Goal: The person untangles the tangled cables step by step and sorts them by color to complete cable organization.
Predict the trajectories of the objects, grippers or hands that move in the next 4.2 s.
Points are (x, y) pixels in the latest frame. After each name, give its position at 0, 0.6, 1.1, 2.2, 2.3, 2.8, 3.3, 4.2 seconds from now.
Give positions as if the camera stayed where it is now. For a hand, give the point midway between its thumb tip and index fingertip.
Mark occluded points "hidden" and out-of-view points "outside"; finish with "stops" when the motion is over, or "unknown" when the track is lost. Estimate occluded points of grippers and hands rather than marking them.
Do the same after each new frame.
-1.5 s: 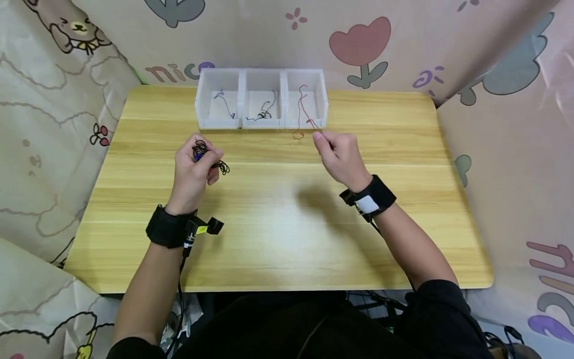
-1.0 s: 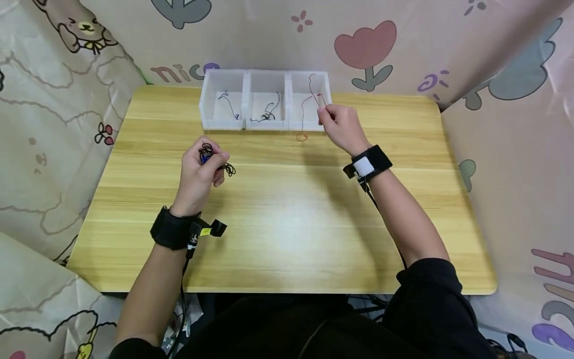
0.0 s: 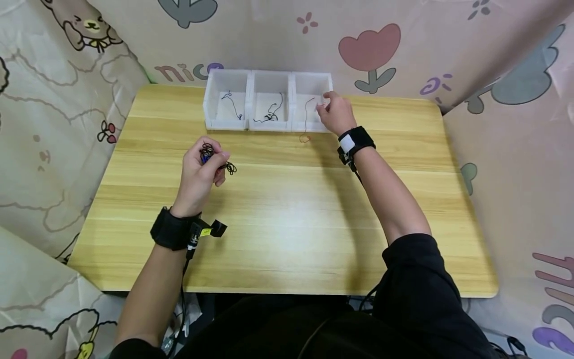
tangled bundle of colored wires: (211, 157) (214, 157) (223, 165) (224, 161) (224, 161) (208, 159) (232, 157) (246, 160)
thin black wire: hidden hidden (238, 167) (248, 163) (252, 162) (263, 152) (255, 166) (272, 163)
left hand: (226, 152) (228, 153) (227, 149) (244, 152) (243, 153) (229, 155) (249, 154) (266, 163)
right hand: (326, 98) (311, 105) (276, 131) (264, 165) (270, 163) (303, 149) (267, 155) (296, 161)

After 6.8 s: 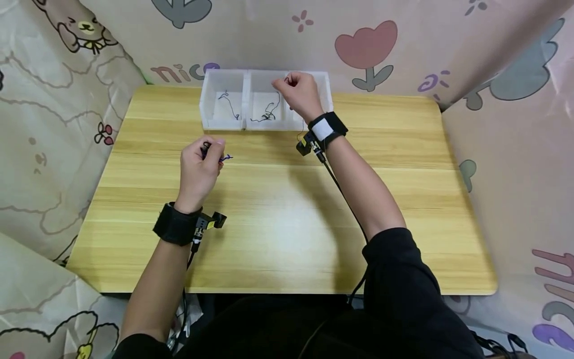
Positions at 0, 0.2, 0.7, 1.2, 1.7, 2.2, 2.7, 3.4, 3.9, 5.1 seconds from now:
tangled bundle of colored wires: (209, 152) (210, 152) (213, 155) (223, 159) (225, 161) (231, 147) (241, 149) (230, 154) (234, 153) hidden
thin black wire: (284, 84) (279, 85) (270, 83) (273, 108) stops
thin black wire: hidden hidden hidden hidden hidden hidden (251, 146) (256, 150) (249, 163) (305, 115)
left hand: (222, 148) (224, 150) (228, 151) (227, 148) (228, 142) (238, 137) (251, 143) (245, 146) (250, 145) (177, 148)
right hand: (282, 83) (277, 83) (267, 81) (257, 86) (234, 131) (238, 149) (250, 145) (268, 140) (250, 144) (331, 106)

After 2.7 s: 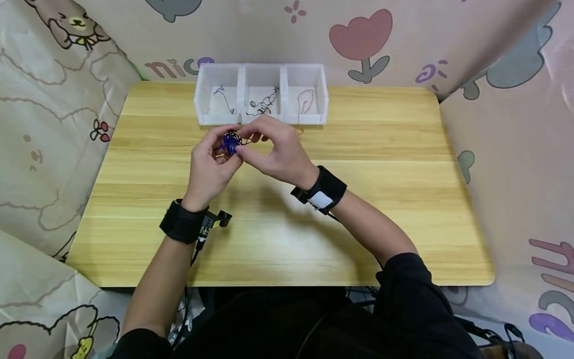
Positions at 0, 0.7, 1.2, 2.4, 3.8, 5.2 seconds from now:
tangled bundle of colored wires: (231, 143) (222, 148) (226, 147) hidden (195, 158) (217, 165)
thin black wire: (242, 140) (248, 143) (241, 158) (295, 107) (256, 102) (256, 102)
left hand: (243, 137) (236, 140) (241, 139) (168, 143) (197, 138) (222, 138)
right hand: (241, 139) (259, 133) (241, 137) (322, 97) (252, 88) (224, 168)

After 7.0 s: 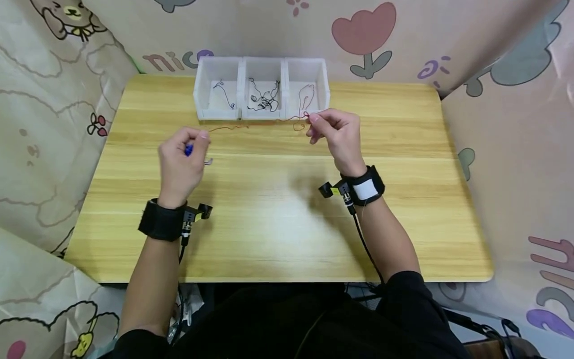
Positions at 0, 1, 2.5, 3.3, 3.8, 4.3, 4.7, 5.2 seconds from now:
tangled bundle of colored wires: (189, 151) (223, 161) (227, 152) (234, 153) (230, 151) (232, 150) (233, 149) (212, 148)
thin red wire: (283, 121) (295, 114) (300, 93) stops
thin blue wire: hidden hidden (244, 162) (250, 158) (242, 154) (233, 149) (251, 154) (252, 140)
left hand: (214, 138) (249, 155) (243, 144) (251, 146) (243, 148) unknown
right hand: (307, 118) (299, 115) (251, 129) (257, 157) (249, 148) (264, 153) (242, 142) (239, 141)

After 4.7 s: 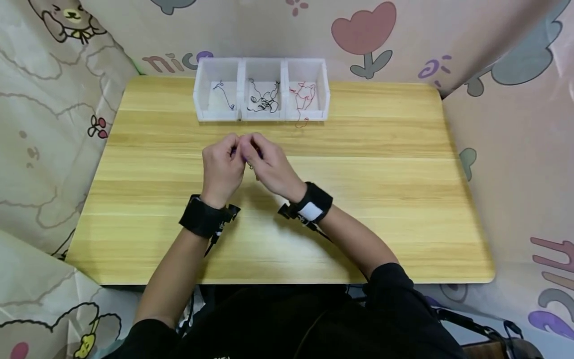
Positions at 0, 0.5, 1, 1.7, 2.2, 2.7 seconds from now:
tangled bundle of colored wires: (233, 152) (212, 150) (188, 159) (177, 163) (185, 158) (201, 149)
thin blue wire: (251, 158) (252, 143) (246, 107) (224, 82) (217, 105) (217, 105)
left hand: (243, 144) (228, 139) (206, 148) (197, 153) (202, 148) (204, 144)
right hand: (242, 144) (239, 143) (245, 112) (226, 84) (214, 74) (179, 150)

